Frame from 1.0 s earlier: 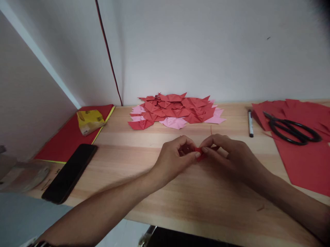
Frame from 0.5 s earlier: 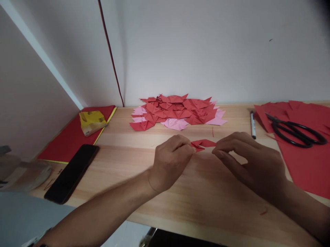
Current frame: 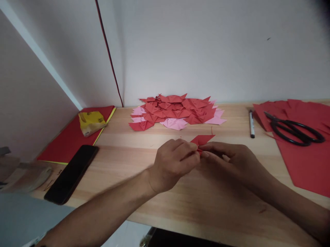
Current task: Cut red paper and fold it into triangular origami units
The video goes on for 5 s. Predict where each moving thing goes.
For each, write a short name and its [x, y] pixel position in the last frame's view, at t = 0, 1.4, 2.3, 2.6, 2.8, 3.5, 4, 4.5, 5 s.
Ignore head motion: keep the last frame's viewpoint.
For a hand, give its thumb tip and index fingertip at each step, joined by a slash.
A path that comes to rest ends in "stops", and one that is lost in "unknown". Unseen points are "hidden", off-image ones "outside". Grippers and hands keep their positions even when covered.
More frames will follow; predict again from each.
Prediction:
small folded red origami paper: [201, 141] [199, 144] stops
left hand: [198, 155]/[198, 159] [198, 148]/[193, 148] [199, 149]/[191, 144] [198, 149]/[187, 141] [201, 150]/[188, 140] [199, 154]/[196, 142] [198, 154]/[197, 141] [198, 156]/[198, 146] [196, 153]/[196, 143]
right hand: [203, 153]/[197, 152] [205, 146]/[202, 157] [203, 148]/[204, 156] [203, 150]/[205, 158] [203, 150]/[205, 158] [201, 154]/[206, 162] [201, 153]/[207, 161] [201, 154]/[205, 161] [201, 154]/[208, 162]

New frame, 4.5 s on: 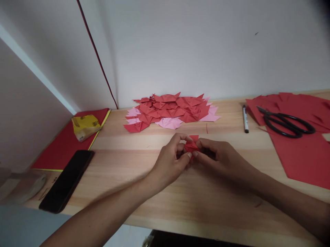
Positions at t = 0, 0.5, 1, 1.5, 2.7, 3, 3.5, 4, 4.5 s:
left hand: [193, 154]/[192, 144] [191, 152]/[190, 142] [190, 147]/[186, 140] [193, 148]/[187, 140] [194, 153]/[191, 143] [192, 153]/[190, 145] [191, 154]/[190, 145] [192, 155]/[194, 146] [191, 155]/[192, 148]
right hand: [196, 153]/[200, 159] [196, 153]/[203, 161] [197, 150]/[196, 156] [194, 150]/[196, 150] [196, 151]/[198, 160] [194, 157]/[197, 163] stops

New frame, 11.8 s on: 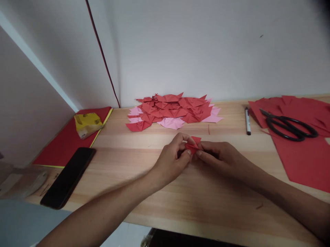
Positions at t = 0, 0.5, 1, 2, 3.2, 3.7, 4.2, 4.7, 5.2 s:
left hand: [189, 152]/[193, 145] [192, 152]/[193, 144] [194, 150]/[191, 144] [195, 150]/[189, 147] [195, 155]/[192, 155] [197, 156]/[193, 155] [194, 157]/[191, 153] [193, 156]/[187, 154] [193, 156]/[186, 153]
right hand: [199, 153]/[203, 163] [199, 153]/[204, 164] [199, 148]/[203, 162] [199, 149]/[203, 163] [200, 152]/[205, 163] [200, 153]/[206, 163] [202, 155]/[207, 164] [201, 157]/[213, 165] [199, 158]/[208, 167]

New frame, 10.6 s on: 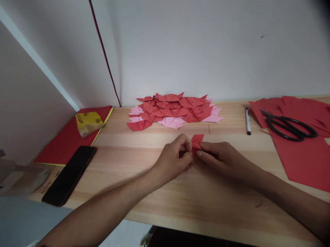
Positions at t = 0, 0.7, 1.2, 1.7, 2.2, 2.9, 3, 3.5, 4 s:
small folded red origami paper: [196, 143] [197, 144] [196, 143] [196, 144] [197, 140] [201, 140] stops
left hand: [190, 156]/[189, 152] [189, 156]/[189, 152] [190, 155]/[190, 152] [190, 156]/[189, 152] [187, 150]/[188, 147] [184, 147]/[186, 144] [184, 147]/[184, 144] [188, 147]/[188, 146] [187, 146]/[189, 148]
right hand: [200, 154]/[203, 163] [204, 155]/[206, 163] [203, 155]/[205, 163] [204, 155]/[206, 163] [208, 140]/[218, 157] [206, 140]/[206, 140] stops

